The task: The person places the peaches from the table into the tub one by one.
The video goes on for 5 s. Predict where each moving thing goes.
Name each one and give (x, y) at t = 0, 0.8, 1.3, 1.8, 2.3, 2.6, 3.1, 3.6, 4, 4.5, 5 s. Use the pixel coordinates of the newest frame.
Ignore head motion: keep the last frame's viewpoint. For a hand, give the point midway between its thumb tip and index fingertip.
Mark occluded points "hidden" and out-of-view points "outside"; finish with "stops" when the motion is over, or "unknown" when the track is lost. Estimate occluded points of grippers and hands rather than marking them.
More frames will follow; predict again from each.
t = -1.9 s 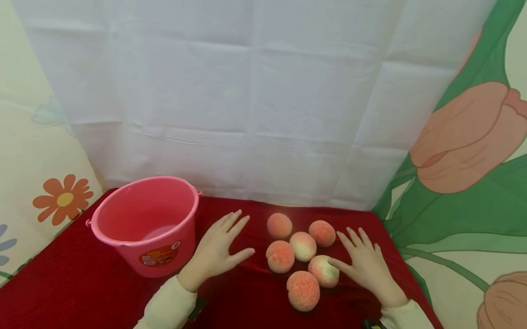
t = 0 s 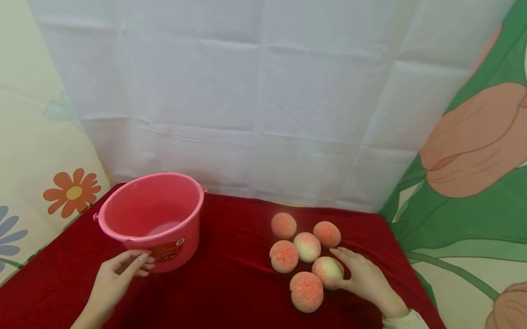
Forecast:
pink and pale yellow peach: (328, 272) (328, 272) (326, 271) (326, 270) (328, 267) (330, 263) (332, 254) (332, 243) (333, 234) (332, 224) (327, 217)
left hand: (147, 258) (129, 239) stops
right hand: (332, 268) (328, 277) (325, 275) (325, 274) (328, 270) (330, 266) (331, 257) (333, 245) (333, 238) (333, 227) (328, 222)

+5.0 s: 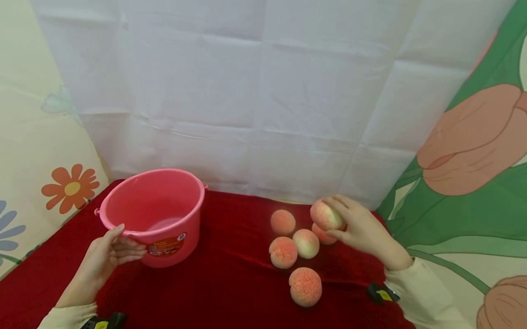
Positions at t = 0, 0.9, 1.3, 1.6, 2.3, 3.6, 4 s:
pink and pale yellow peach: (327, 214) (307, 201) (296, 199) (289, 197) (275, 184) (234, 166) (217, 165)
right hand: (327, 218) (307, 204) (295, 203) (288, 201) (273, 187) (231, 167) (214, 166)

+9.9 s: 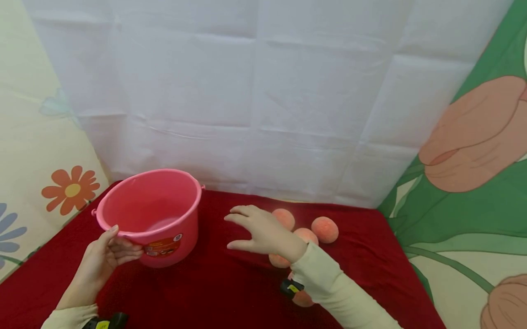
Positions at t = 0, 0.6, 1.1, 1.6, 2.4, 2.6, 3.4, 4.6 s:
reddish-pink fuzzy peach: (303, 292) (303, 292) (303, 292) (303, 292) (303, 292) (303, 292) (303, 288) (303, 275)
right hand: (227, 235) (246, 243) (260, 253) (271, 269) (288, 284) (291, 288) (293, 302) (294, 284)

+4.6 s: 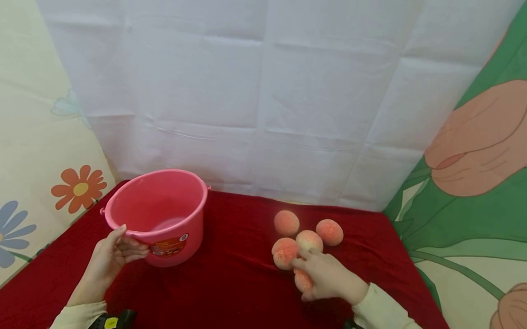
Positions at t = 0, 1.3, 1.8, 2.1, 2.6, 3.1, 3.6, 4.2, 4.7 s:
reddish-pink fuzzy peach: (309, 277) (311, 253) (311, 241) (308, 238) (302, 235) (289, 229) (279, 224) (263, 219) (249, 215)
right hand: (299, 287) (301, 259) (301, 249) (298, 244) (293, 238) (281, 234) (268, 229) (251, 224) (237, 221)

